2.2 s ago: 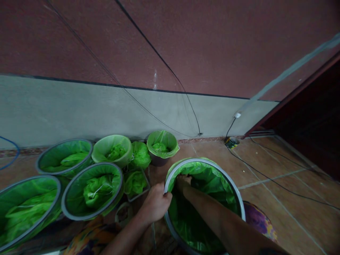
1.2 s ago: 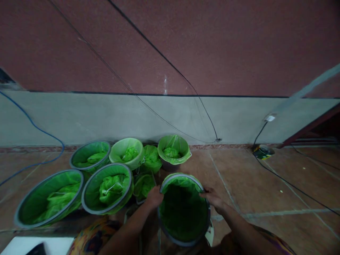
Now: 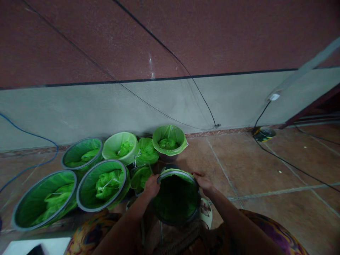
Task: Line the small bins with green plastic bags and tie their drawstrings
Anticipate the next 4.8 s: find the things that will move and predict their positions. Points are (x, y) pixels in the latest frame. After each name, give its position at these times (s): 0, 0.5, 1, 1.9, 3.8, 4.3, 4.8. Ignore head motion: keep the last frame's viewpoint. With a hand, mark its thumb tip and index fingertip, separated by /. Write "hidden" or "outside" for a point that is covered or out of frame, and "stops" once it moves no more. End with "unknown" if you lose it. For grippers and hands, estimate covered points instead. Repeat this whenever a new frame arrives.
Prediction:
left hand: (159, 183)/(160, 179) (161, 183)/(167, 179) (157, 187)/(157, 180) (159, 188)/(157, 186) (161, 188)/(163, 183) (161, 192)/(161, 188) (162, 190)/(161, 187)
right hand: (191, 173)/(191, 176) (176, 184)/(176, 185) unknown

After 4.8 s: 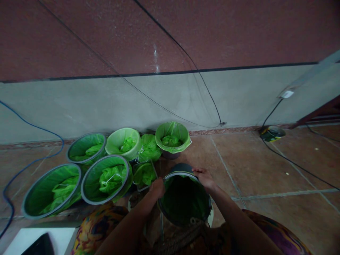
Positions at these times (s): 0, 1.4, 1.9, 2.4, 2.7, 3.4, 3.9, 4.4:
left hand: (164, 187)/(163, 184) (161, 187)/(163, 179) (168, 186)/(169, 179) (178, 190)/(174, 186) (187, 200)/(184, 193) (184, 182)/(181, 184) (181, 185)/(181, 186) (180, 184)/(182, 186)
right hand: (194, 173)/(192, 172) (189, 172)/(188, 172) (190, 175)/(189, 175) (184, 175)/(184, 180) (184, 176)/(183, 178) (180, 188)/(184, 190) (182, 190)/(186, 192) (184, 189)/(185, 192)

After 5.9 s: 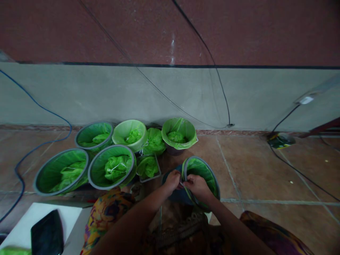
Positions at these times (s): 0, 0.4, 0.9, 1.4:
left hand: (180, 175)/(182, 176) (182, 172)/(182, 175) (180, 174)/(181, 176) (185, 170)/(183, 175)

